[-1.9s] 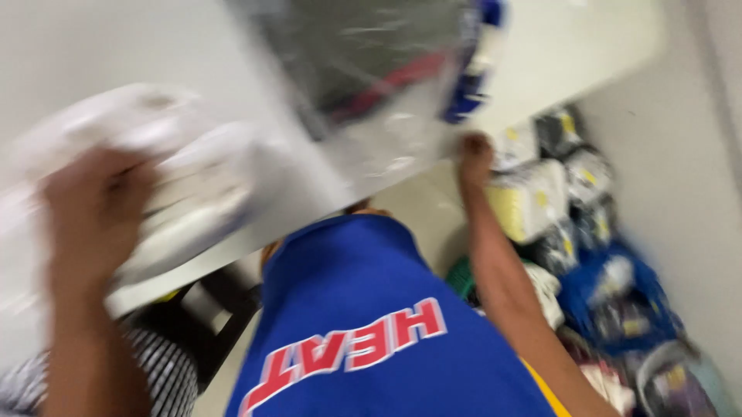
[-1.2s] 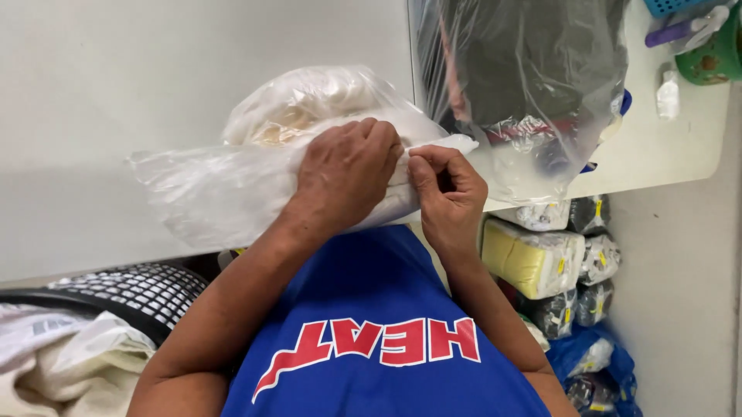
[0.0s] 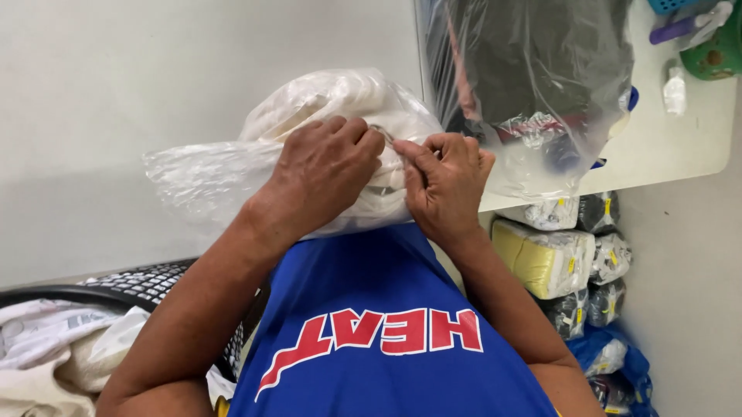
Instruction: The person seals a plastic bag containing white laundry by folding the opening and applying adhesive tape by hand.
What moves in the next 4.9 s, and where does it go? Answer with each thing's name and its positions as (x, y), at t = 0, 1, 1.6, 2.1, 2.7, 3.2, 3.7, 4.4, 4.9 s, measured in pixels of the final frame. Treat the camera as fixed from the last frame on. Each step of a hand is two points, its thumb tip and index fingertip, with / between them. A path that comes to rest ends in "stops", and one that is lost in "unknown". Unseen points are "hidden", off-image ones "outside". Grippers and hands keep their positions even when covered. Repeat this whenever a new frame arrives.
clear plastic bag of white laundry: (336, 151) (328, 157) (326, 157) (358, 147) (332, 138) (323, 136) (319, 135) (335, 147) (316, 149)
left hand: (376, 158)/(368, 157) (362, 145)/(341, 158) (362, 156)/(346, 155) (348, 132)/(342, 140) (296, 112)/(287, 127) (281, 111)/(273, 127) (284, 134)/(279, 144) (361, 134)/(351, 136) (350, 151)/(338, 153)
right hand: (408, 161)/(395, 146) (369, 167)/(377, 159) (365, 161)/(377, 156) (403, 137)/(407, 109) (600, 152)/(607, 163) (623, 153)/(616, 162) (554, 191)/(557, 186) (380, 142)/(375, 132) (358, 151)/(359, 140)

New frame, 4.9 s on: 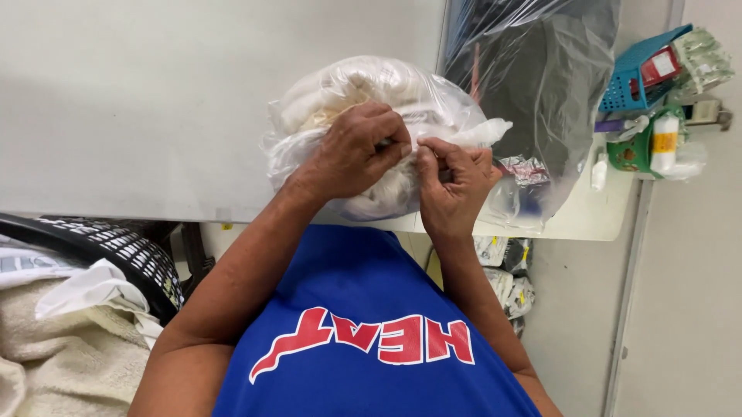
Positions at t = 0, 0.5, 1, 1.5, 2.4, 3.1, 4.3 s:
clear plastic bag of white laundry: (377, 137) (379, 142) (384, 148) (383, 145) (383, 143) (380, 145) (393, 156)
left hand: (410, 148)/(399, 147) (408, 147)/(394, 150) (363, 157)/(359, 154) (364, 161)/(355, 133) (266, 173)/(266, 169) (385, 163)/(376, 143) (375, 157)/(366, 166)
right hand: (419, 149)/(422, 140) (421, 149)/(428, 140) (416, 165)/(415, 149) (387, 151)/(387, 156) (387, 158)/(386, 153) (388, 157)/(389, 155) (383, 147)/(385, 153)

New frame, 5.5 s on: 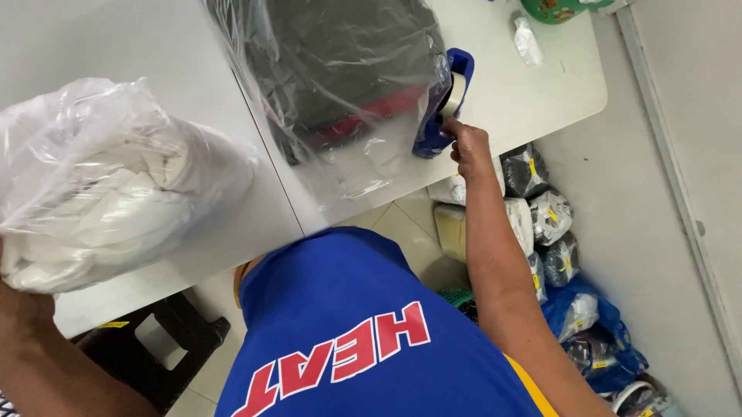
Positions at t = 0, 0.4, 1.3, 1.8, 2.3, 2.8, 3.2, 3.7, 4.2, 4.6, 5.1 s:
clear plastic bag of white laundry: (116, 185) (110, 184) (53, 255) (72, 185) outside outside outside (1, 222) outside (4, 229) outside
left hand: outside/(36, 196) outside/(2, 216) outside (43, 207)/(41, 208) outside outside outside outside outside/(24, 241) outside outside/(21, 255)
right hand: (446, 123)/(450, 132) (446, 119)/(452, 128) (421, 116)/(417, 119) (106, 210)/(97, 199) outside outside (19, 232)/outside outside/(18, 230) outside (1, 254)/(28, 240) outside

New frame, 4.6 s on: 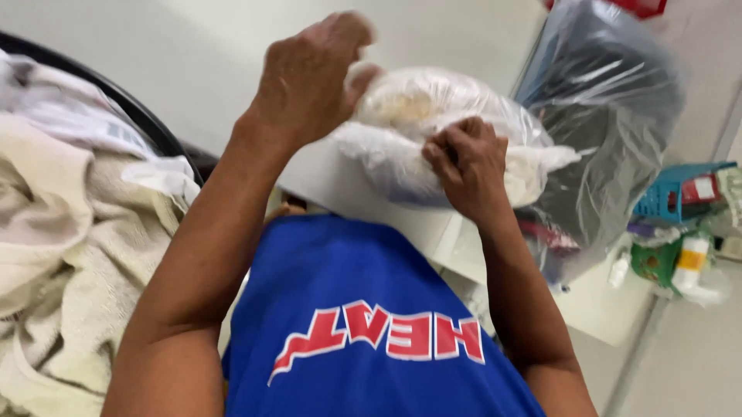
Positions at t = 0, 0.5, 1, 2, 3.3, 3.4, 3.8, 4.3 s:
clear plastic bag of white laundry: (443, 137) (439, 128) (452, 120) (276, 161) (308, 127) (379, 82) (477, 140) (437, 121)
left hand: (375, 91)/(377, 47) (417, 129)/(410, 147) (430, 155)/(427, 151) (216, 231)/(196, 167) (244, 176)/(228, 127) (314, 148)/(308, 112) (426, 143)/(422, 147) (425, 136)/(422, 148)
right hand: (425, 145)/(433, 149) (429, 142)/(437, 137) (440, 148)/(453, 146) (513, 155)/(505, 161) (531, 188)/(528, 194) (555, 241)/(570, 236) (653, 279)/(631, 249) (444, 145)/(442, 137)

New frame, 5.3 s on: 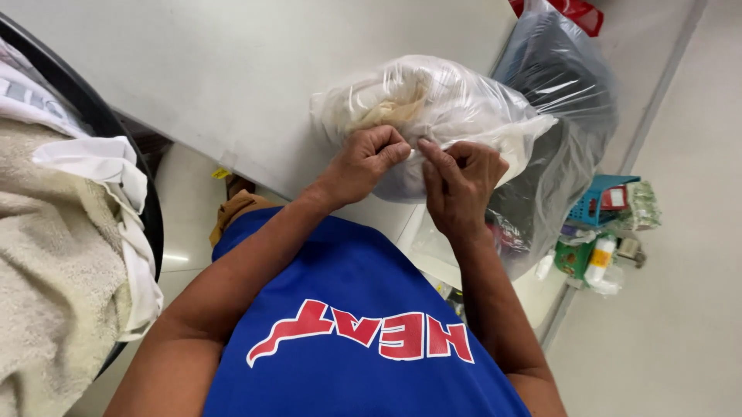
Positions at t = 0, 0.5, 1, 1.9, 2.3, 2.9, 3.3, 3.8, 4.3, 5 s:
clear plastic bag of white laundry: (423, 125) (468, 147) (496, 152) (495, 152) (499, 153) (495, 150) (491, 153) (495, 156) (470, 148) (417, 142)
left hand: (408, 142)/(404, 158) (394, 199)/(365, 202) (453, 199)/(452, 186) (464, 195)/(457, 194) (485, 199)/(498, 179) (483, 185)/(459, 183) (465, 179)/(450, 178) (474, 179)/(454, 177) (451, 165)/(443, 163) (407, 132)/(376, 126)
right hand: (423, 161)/(421, 143) (428, 183)/(434, 157) (475, 195)/(469, 192) (454, 192)/(460, 187) (468, 195)/(461, 194) (474, 184)/(470, 185) (564, 175)/(559, 145) (498, 178)/(536, 169) (563, 307)/(557, 303) (509, 276)/(509, 278)

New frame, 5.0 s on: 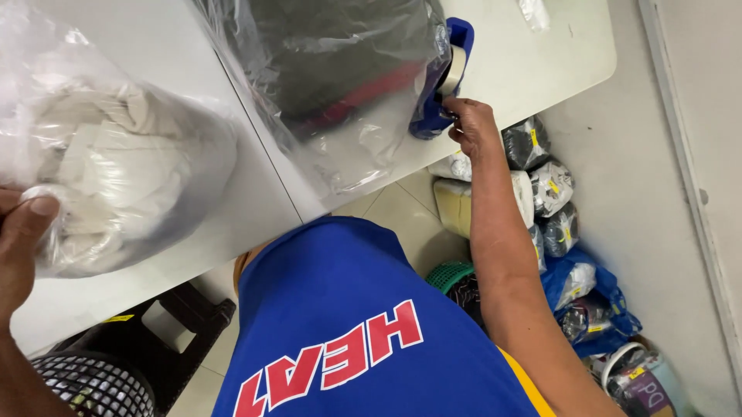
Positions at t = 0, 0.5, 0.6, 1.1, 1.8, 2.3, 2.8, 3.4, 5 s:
clear plastic bag of white laundry: (116, 162) (114, 163) (107, 165) (53, 180) outside outside outside (22, 171) (49, 173)
left hand: (52, 196)/(50, 214) (35, 193)/(27, 197) unknown
right hand: (444, 102)/(447, 102) (452, 119)/(453, 131) (445, 124)/(446, 139) (459, 102)/(445, 127) (10, 229)/(36, 211) (22, 216)/(54, 193) (28, 193)/(56, 186) (90, 152)/(65, 105) (480, 119)/(473, 117)

